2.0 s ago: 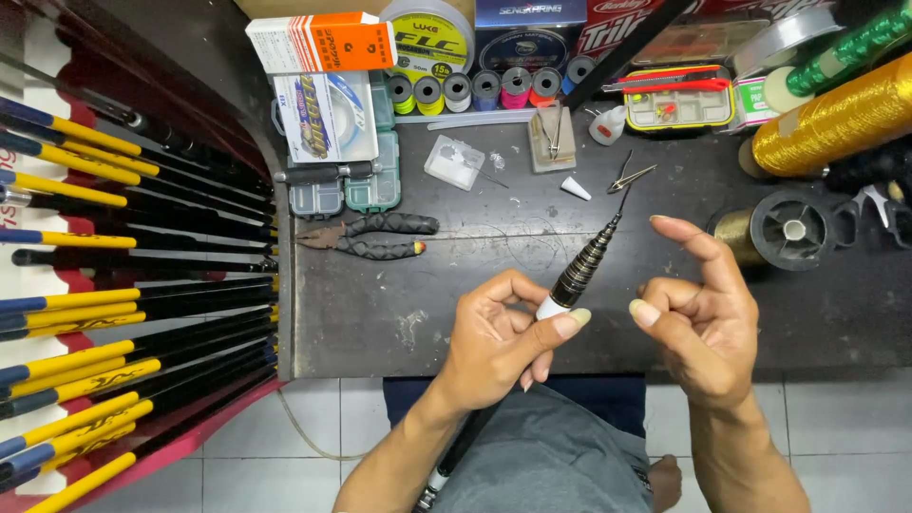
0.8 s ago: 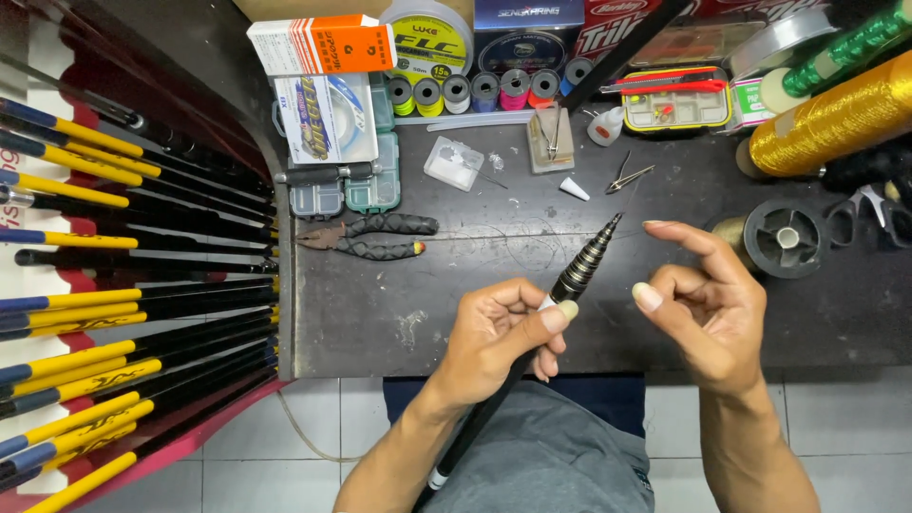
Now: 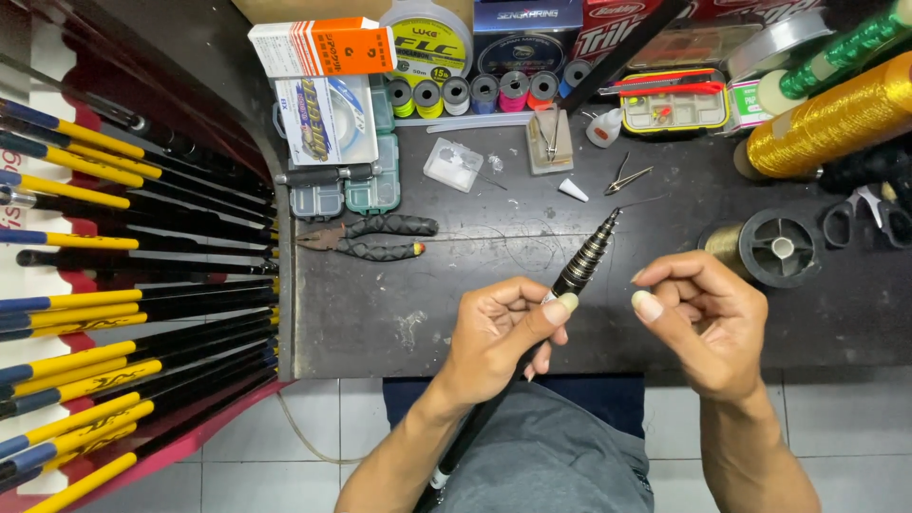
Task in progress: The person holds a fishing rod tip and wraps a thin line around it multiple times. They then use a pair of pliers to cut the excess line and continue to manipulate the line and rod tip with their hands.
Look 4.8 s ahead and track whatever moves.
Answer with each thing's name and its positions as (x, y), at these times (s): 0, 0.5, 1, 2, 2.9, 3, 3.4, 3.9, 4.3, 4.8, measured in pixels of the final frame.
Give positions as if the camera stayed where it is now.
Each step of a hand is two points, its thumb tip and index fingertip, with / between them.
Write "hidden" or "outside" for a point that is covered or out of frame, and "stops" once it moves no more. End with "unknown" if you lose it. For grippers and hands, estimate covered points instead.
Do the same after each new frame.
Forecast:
black telescopic fishing rod: (536, 323) (540, 325) (546, 327) (552, 323) (554, 341) (557, 341) (537, 319) (570, 358) (538, 328) (574, 359)
left hand: (564, 307)/(561, 322) (572, 321)/(561, 321) (565, 312)/(580, 312) (584, 295)/(575, 344) (592, 326)/(528, 359) (595, 328)/(527, 364) (571, 298)/(565, 340) (614, 342)/(539, 367) (578, 306)/(565, 351) (622, 344)/(548, 370)
right hand: (639, 299)/(642, 286) (618, 303)/(601, 284) (619, 299)/(607, 269) (610, 301)/(590, 277) (712, 202)/(614, 173) (718, 185)/(607, 175) (768, 251)/(702, 249) (661, 156)/(647, 216) (704, 287)/(767, 315) (632, 139)/(637, 185)

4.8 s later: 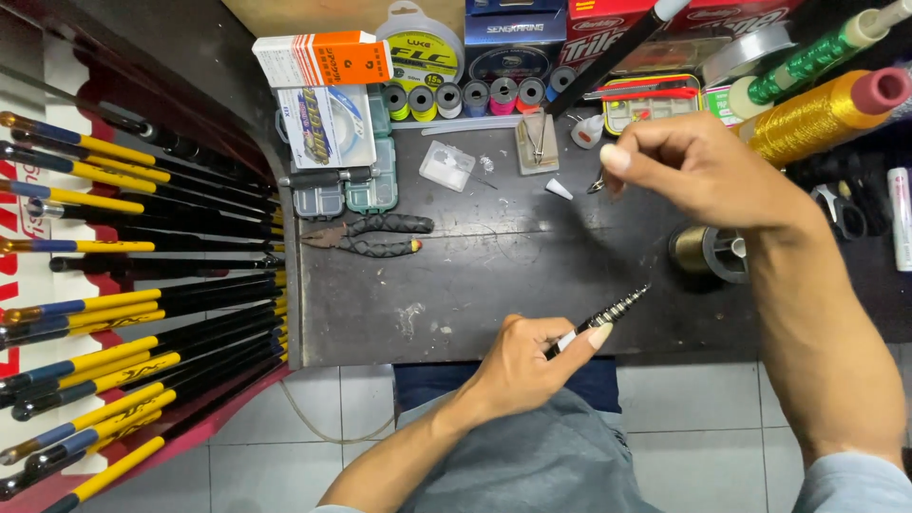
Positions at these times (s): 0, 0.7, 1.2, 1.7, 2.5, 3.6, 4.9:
black telescopic fishing rod: (559, 346) (509, 311) (498, 301) (496, 303) (482, 341) (469, 375) (501, 375)
black spool of gold thread: (711, 252) (721, 249) (730, 238) (728, 241) (757, 236) stops
left hand: (599, 333)/(536, 356) (532, 287)/(532, 326) (519, 272)/(525, 312) (518, 274)/(526, 312) (523, 253)/(536, 302) (504, 291)/(530, 344) (541, 296)/(571, 354)
right hand: (607, 158)/(612, 195) (705, 266)/(752, 202) (737, 276)/(734, 193) (665, 249)/(700, 198) outside (571, 299)/(537, 274) (636, 328)/(627, 318)

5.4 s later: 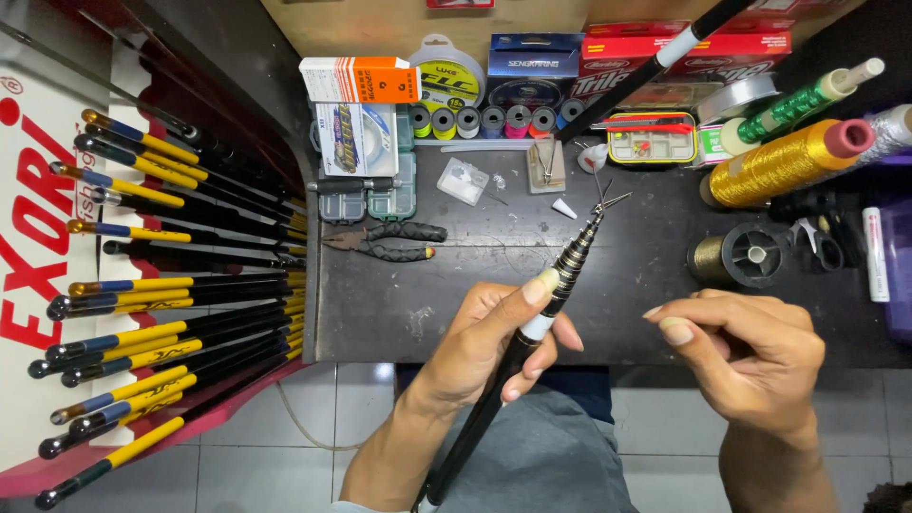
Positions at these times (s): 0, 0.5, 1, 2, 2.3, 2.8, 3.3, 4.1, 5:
black telescopic fishing rod: (514, 356) (523, 357) (527, 354) (538, 353) (543, 356) (550, 358) (537, 353) (551, 358) (550, 362)
left hand: (542, 283)/(576, 347) (555, 312)/(577, 343) (568, 314)/(577, 333) (573, 309)/(566, 339) (584, 337)/(597, 320) (589, 315)/(609, 332) (585, 307)/(578, 316) (579, 306)/(612, 330) (598, 333)/(577, 340)
right hand: (665, 318)/(655, 317) (678, 321)/(676, 314) (694, 310)/(694, 307) (700, 317)/(704, 312) (698, 319)/(701, 315) (697, 320)/(700, 316) (706, 341)/(715, 337) (701, 329)/(703, 321) (692, 328)/(694, 320)

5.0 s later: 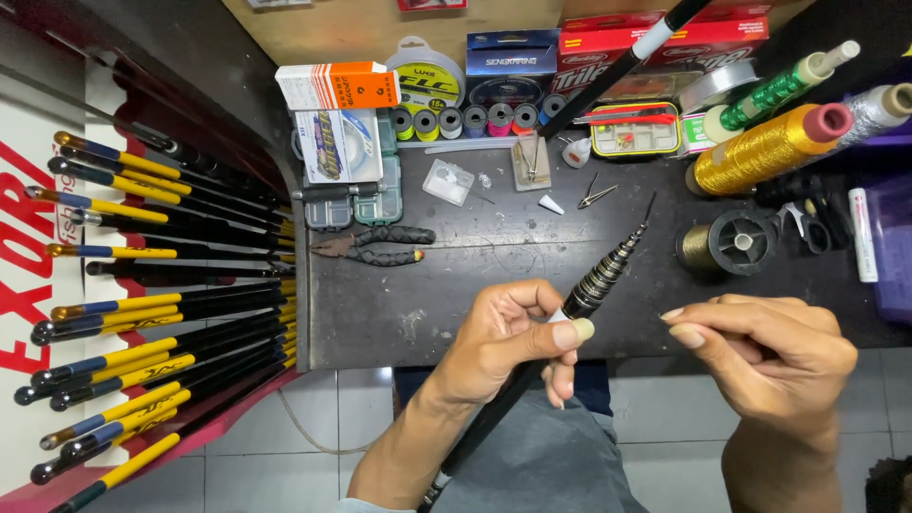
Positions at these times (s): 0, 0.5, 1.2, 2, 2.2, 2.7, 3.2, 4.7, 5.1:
left hand: (580, 332)/(560, 340) (570, 314)/(597, 335) (573, 324)/(560, 327) (571, 325)/(553, 323) (562, 311)/(576, 334) (572, 330)/(549, 320) (572, 325)/(585, 323) (589, 349)/(562, 336) (573, 324)/(602, 343)
right hand: (674, 322)/(676, 314) (659, 315)/(660, 311) (673, 309)/(672, 305) (686, 308)/(689, 303) (695, 305)/(698, 300) (690, 308)/(694, 304) (688, 310)/(693, 305) (679, 324)/(680, 316) (694, 324)/(696, 317)

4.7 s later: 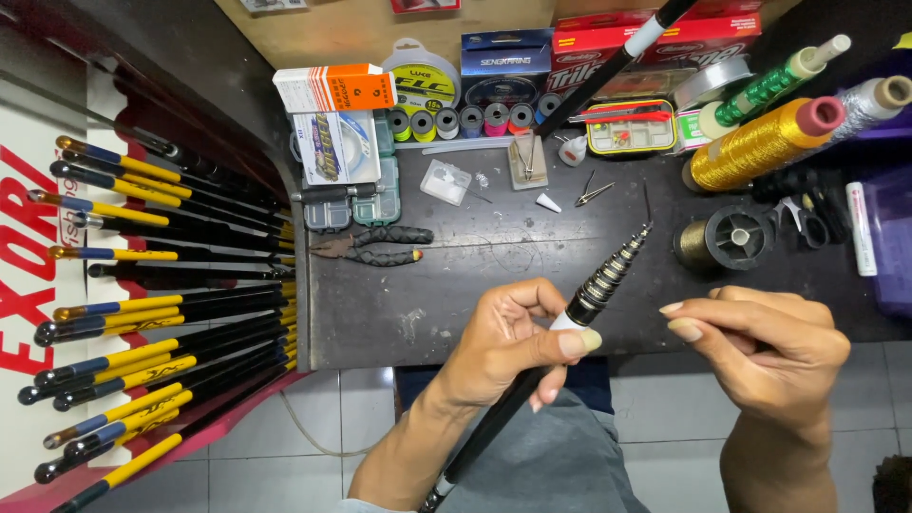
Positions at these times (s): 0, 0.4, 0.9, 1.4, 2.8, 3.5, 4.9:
left hand: (583, 341)/(557, 329) (567, 316)/(596, 335) (571, 318)/(595, 341) (579, 330)/(585, 345) (594, 340)/(566, 318) (584, 329)/(594, 344) (579, 338)/(561, 311)
right hand: (672, 316)/(673, 308) (687, 316)/(689, 308) (676, 315)/(679, 307) (667, 319)/(668, 308) (662, 323)/(663, 311) (648, 322)/(649, 308) (693, 314)/(688, 307)

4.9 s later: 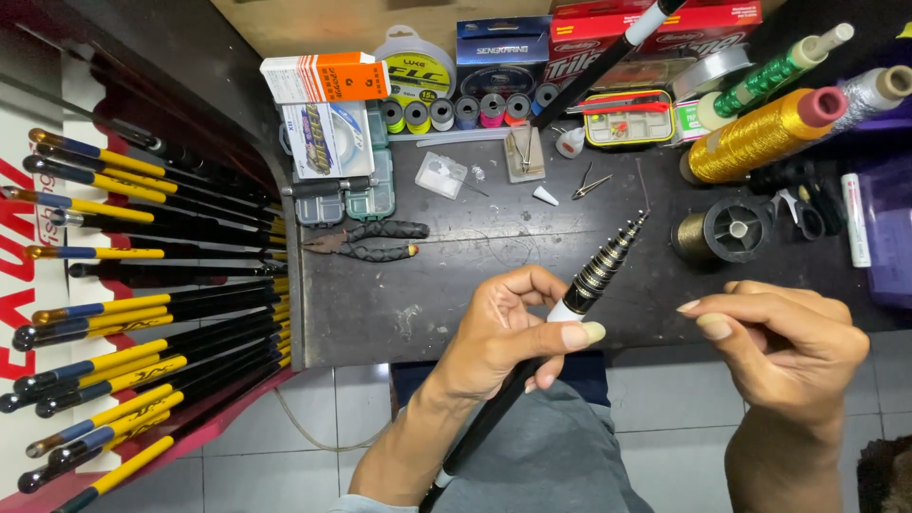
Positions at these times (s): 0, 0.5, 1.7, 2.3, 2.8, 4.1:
black telescopic fishing rod: (534, 359) (525, 357) (546, 366) (551, 369) (555, 371) (523, 348)
left hand: (584, 337)/(564, 310) (575, 325)/(549, 302) (579, 326)/(585, 352) (588, 335)/(602, 354) (598, 346)/(588, 357) (556, 308)/(549, 280)
right hand: (699, 311)/(693, 304) (685, 319)/(692, 308) (664, 320)/(670, 306) (656, 323)/(659, 309) (646, 325)/(650, 312) (622, 330)/(613, 268)

